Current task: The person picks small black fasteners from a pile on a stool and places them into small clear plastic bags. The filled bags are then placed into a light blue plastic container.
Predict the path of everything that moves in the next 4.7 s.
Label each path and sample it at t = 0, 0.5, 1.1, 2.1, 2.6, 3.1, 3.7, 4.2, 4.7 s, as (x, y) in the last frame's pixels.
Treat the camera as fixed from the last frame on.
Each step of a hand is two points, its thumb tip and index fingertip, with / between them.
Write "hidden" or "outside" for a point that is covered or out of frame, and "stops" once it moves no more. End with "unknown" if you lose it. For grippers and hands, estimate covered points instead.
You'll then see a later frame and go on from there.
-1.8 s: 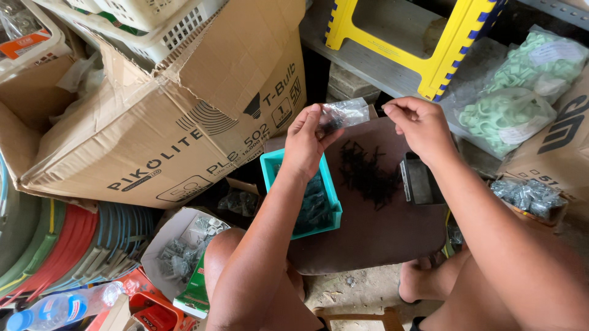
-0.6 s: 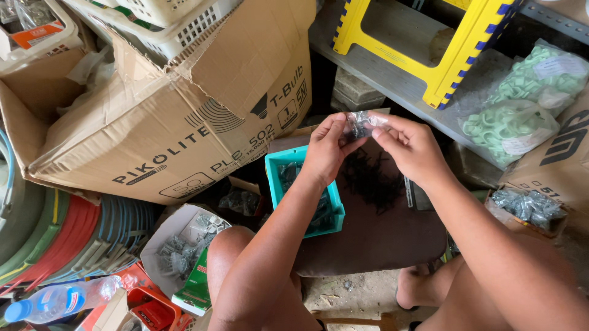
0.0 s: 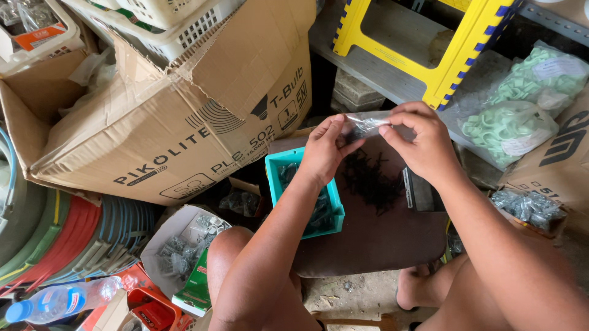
small clear plastic bag of fasteners: (365, 124) (366, 127) (352, 118) (352, 117) (357, 121) (353, 125) (359, 126) (352, 121) (351, 122)
left hand: (341, 117)/(350, 118) (343, 122)/(350, 122) (326, 114)/(334, 111) (326, 112)/(335, 109) (334, 114)/(345, 111) (334, 113)/(346, 113) (335, 118)/(343, 117) (324, 114)/(335, 112) (324, 115)/(334, 113)
right hand: (383, 128)/(384, 119) (378, 136)/(378, 129) (372, 155)/(369, 152) (393, 111)/(394, 104) (387, 114)/(383, 110) (356, 133)/(353, 115) (381, 130)/(379, 120) (378, 189)/(370, 188) (369, 195)/(367, 196)

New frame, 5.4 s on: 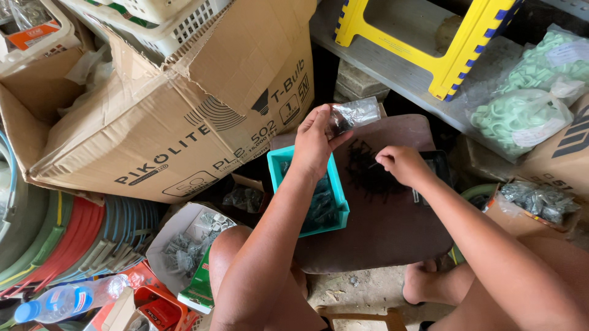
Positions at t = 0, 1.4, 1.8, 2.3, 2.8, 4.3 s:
left hand: (325, 108)/(337, 106) (341, 110)/(352, 107) (342, 109)/(355, 108) (333, 110)/(343, 109) (330, 110)/(339, 110) (338, 110)/(344, 114)
right hand: (379, 158)/(378, 157) (381, 117)/(379, 109) (363, 131)/(361, 111) (395, 108)/(394, 105) (376, 168)/(369, 170) (410, 93)/(411, 90)

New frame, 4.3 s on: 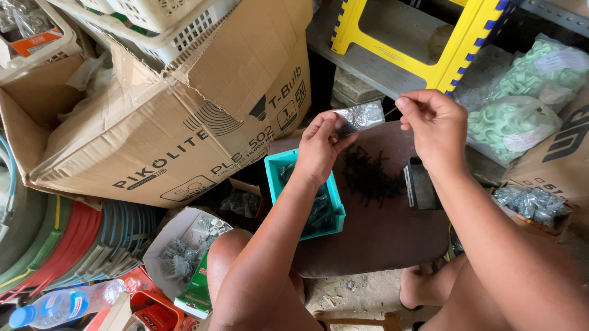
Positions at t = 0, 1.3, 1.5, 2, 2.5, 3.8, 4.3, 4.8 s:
small black screw: hidden hidden hidden hidden hidden hidden (369, 162) (388, 110)
left hand: (332, 115)/(339, 119) (337, 118)/(345, 118) (342, 119)/(351, 115) (347, 122)/(356, 117) (344, 126)/(353, 120) (330, 118)/(338, 113) stops
right hand: (401, 99)/(403, 97) (383, 116)/(381, 113) (385, 111)/(379, 113) (362, 135)/(359, 119) (372, 137)/(373, 126) (365, 178)/(364, 177) (372, 154)/(368, 149) (401, 109)/(401, 98)

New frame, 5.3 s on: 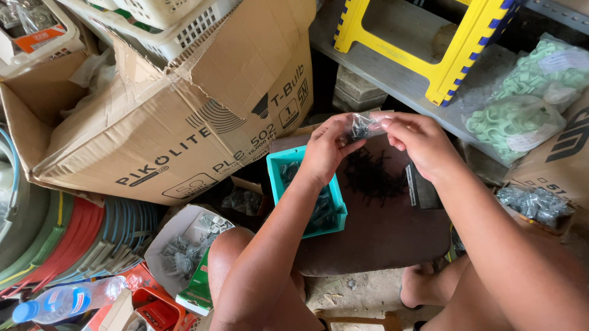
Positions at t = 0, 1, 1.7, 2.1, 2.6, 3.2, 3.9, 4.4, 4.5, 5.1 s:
left hand: (343, 121)/(352, 114) (357, 129)/(359, 117) (333, 116)/(342, 111) (330, 116)/(339, 111) (329, 116)/(338, 112) (334, 114)/(343, 110) (349, 125)/(353, 117) (359, 127)/(359, 119) (361, 127)/(360, 118) (358, 124)/(358, 117)
right hand: (381, 123)/(373, 114) (379, 131)/(372, 121) (374, 149)/(372, 146) (374, 181)/(372, 185) (375, 170)/(375, 171) (402, 106)/(398, 101) (376, 127)/(371, 117) (371, 128)/(367, 117) (371, 128)/(369, 119) (363, 130)/(360, 123)

